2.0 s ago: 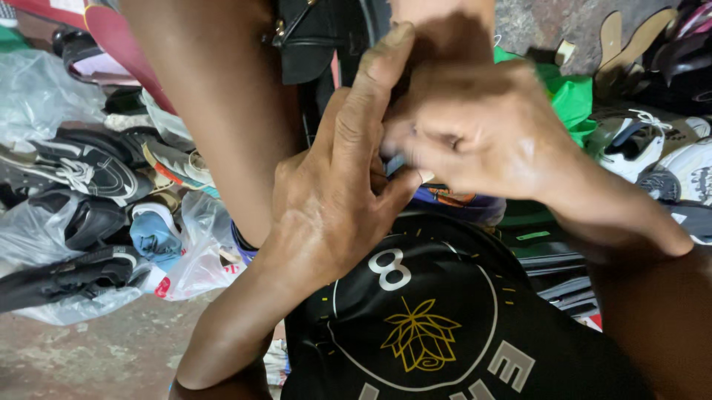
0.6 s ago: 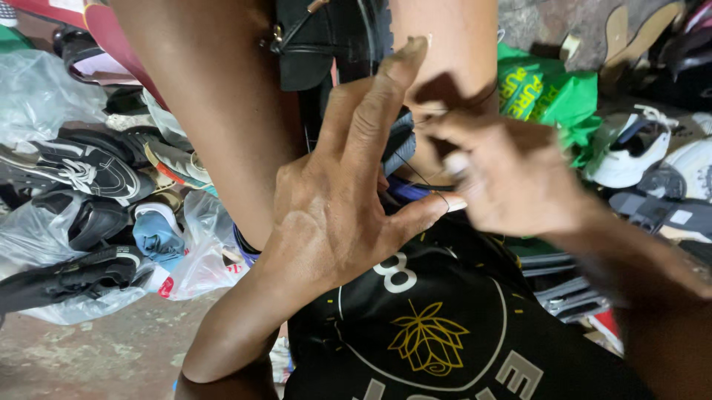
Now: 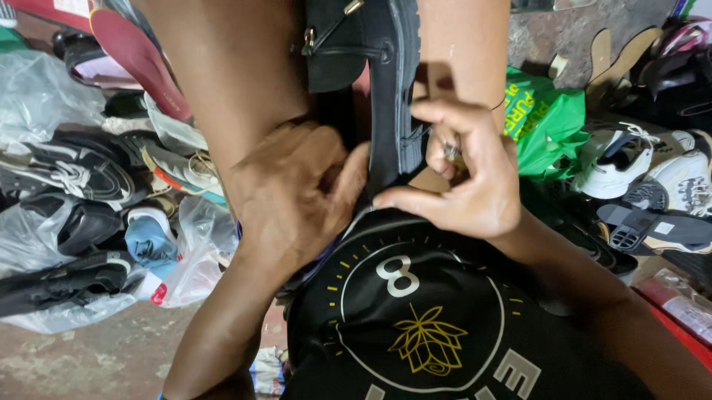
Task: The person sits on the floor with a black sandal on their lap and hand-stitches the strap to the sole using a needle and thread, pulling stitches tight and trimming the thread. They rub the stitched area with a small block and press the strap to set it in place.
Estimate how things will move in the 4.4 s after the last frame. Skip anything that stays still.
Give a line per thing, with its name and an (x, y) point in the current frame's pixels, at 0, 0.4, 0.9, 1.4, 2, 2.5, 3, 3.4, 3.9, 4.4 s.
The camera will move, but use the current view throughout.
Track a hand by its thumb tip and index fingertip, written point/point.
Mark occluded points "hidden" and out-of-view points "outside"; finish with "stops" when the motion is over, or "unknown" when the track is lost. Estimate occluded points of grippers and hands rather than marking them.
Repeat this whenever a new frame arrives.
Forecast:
black loafer shoe: (376, 72) (367, 73) (370, 90) (378, 83) (376, 79) (368, 61) (369, 44) (371, 81) (372, 77) (366, 69)
yellow-handled stitching awl: (451, 152) (438, 153) (448, 141) (469, 144) (498, 149) (465, 115) (442, 121) (425, 126) (405, 132) (406, 130)
black stitching thread: (495, 107) (276, 171) (230, 167) (238, 161) (239, 159) (225, 156) (215, 150) (458, 111) (223, 158) (221, 154)
left hand: (353, 159)/(318, 185) (207, 169)/(194, 222) (334, 169)/(322, 144) (363, 154)/(344, 168) (365, 167)/(361, 138) (378, 149)/(363, 144) (370, 130)/(354, 116) (356, 162)/(353, 123) (355, 163)/(352, 118) (356, 158)/(352, 105)
right hand: (383, 200)/(427, 114) (366, 193)/(408, 111) (380, 200)/(409, 107) (430, 191)/(453, 114) (509, 118)/(497, 134) (412, 85)/(435, 108) outside/(454, 45) (557, 66)/(525, 66) (445, 153)/(422, 127) (461, 151)/(421, 135)

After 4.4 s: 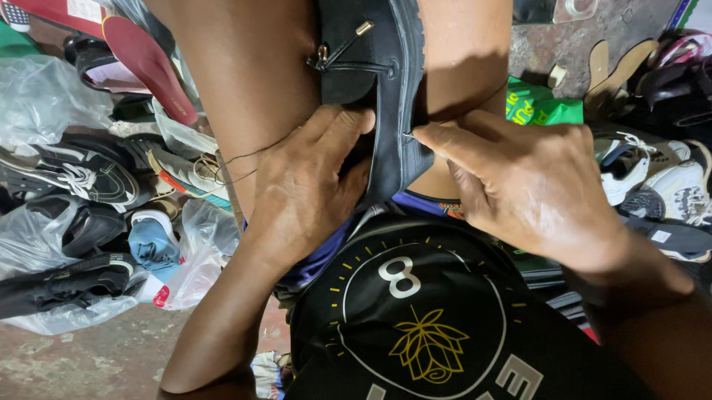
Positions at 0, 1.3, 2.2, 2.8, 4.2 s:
black loafer shoe: (380, 78) (375, 69) (448, 88) (410, 147) (376, 130)
yellow-handled stitching awl: (412, 136) (407, 149) (465, 183) stops
left hand: (369, 160)/(368, 110) (353, 166)/(372, 106) (420, 177)/(414, 165) (415, 200)/(412, 184) (379, 184)/(371, 164)
right hand: (468, 155)/(431, 139) (419, 135)/(421, 141) (453, 153)/(456, 76) (447, 183)/(424, 126) (403, 153)/(407, 137)

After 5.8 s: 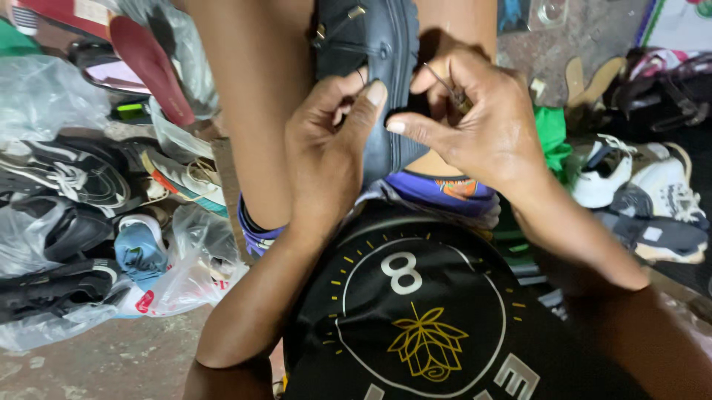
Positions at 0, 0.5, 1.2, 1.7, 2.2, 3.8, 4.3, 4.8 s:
black loafer shoe: (378, 61) (384, 52) (401, 23) (418, 12) outside outside outside outside
yellow-handled stitching awl: (457, 99) (450, 105) (461, 111) (490, 98) hidden outside stops
left hand: (379, 95)/(380, 80) (382, 91)/(382, 83) (416, 70)/(402, 67) (453, 77)/(416, 60) (473, 61)/(472, 35) outside (405, 8)/outside outside
right hand: (399, 128)/(424, 98) (397, 100)/(430, 84) (438, 74)/(455, 74) (477, 64)/(463, 80) outside outside unknown

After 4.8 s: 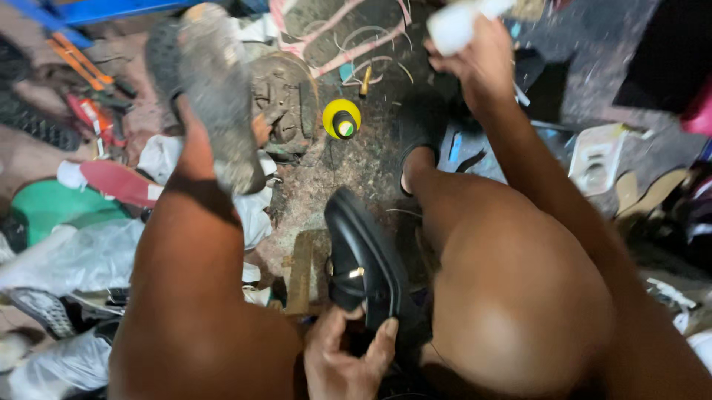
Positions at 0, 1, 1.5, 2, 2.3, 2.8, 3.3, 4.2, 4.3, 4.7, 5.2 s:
black loafer shoe: (362, 272) outside outside outside outside outside outside outside outside outside outside
small white glue bottle: hidden (480, 384) outside outside outside (393, 395) (488, 354) (507, 299) (505, 295) (483, 292) (472, 299)
left hand: (388, 322)/(367, 307) outside outside outside outside outside outside outside outside outside outside

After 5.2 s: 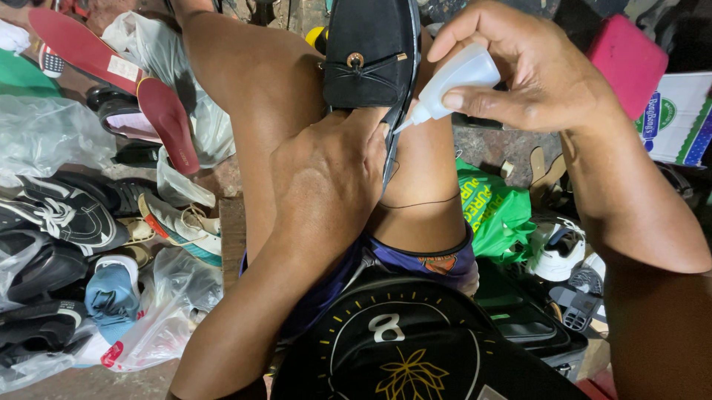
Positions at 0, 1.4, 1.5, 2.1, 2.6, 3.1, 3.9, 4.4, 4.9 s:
black loafer shoe: (370, 78) (382, 76) (386, 72) (391, 68) (400, 56) (396, 65) (400, 79) (405, 80) (384, 88)
small white glue bottle: (456, 82) (505, 72) (486, 81) (463, 73) (453, 80) (453, 80) hidden hidden hidden
left hand: (383, 130)/(387, 109) (383, 129)/(383, 101) (389, 127)/(387, 99) (390, 126)/(391, 113) (399, 117)/(400, 92) (393, 124)/(395, 91) (396, 142)/(395, 121) (399, 142)/(400, 117) (386, 139)/(389, 106)
right hand: (454, 104)/(440, 57) (511, 37)/(517, 20) (492, 44)/(495, 35) (469, 32)/(491, 30) (460, 54)/(477, 56) (480, 80)/(473, 85) (444, 103)/(436, 92) (452, 117)/(450, 89) (419, 126)/(429, 92)

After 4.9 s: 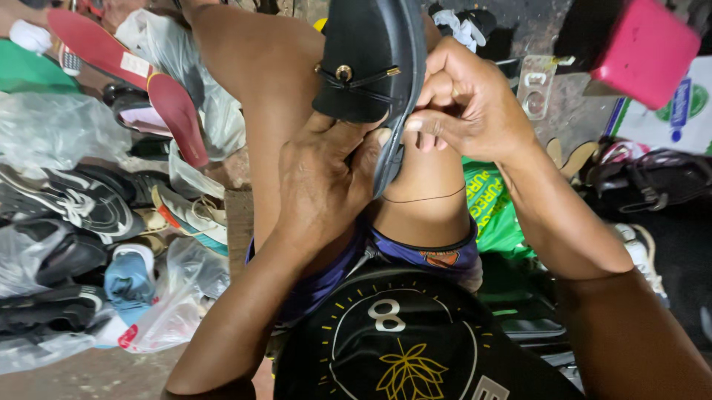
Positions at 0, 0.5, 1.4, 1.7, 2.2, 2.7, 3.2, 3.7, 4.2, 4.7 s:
black loafer shoe: (373, 83) (376, 92) (359, 107) (349, 113) (341, 121) (351, 134) (393, 137) (402, 135) (413, 120) (412, 115)
small white glue cap: hidden (348, 148) (306, 140) (299, 140) (290, 122) (291, 119) (339, 108) (345, 113) (343, 136) (356, 152)
left hand: (372, 134)/(374, 102) (376, 141)/(380, 119) (336, 128)/(348, 101) (327, 129)/(342, 102) (321, 114)/(344, 94) (321, 132)/(353, 126) (369, 139)/(397, 124) (376, 139)/(406, 133) (368, 149)/(398, 133) (384, 159)/(404, 141)
right hand: (411, 121)/(421, 86) (407, 118)/(421, 85) (381, 113)/(407, 85) (374, 153)/(399, 109) (358, 153)/(388, 135) (357, 164)/(384, 151) (387, 175)/(417, 157) (406, 172)/(421, 160) (479, 141)/(431, 143) (470, 120)/(431, 110)

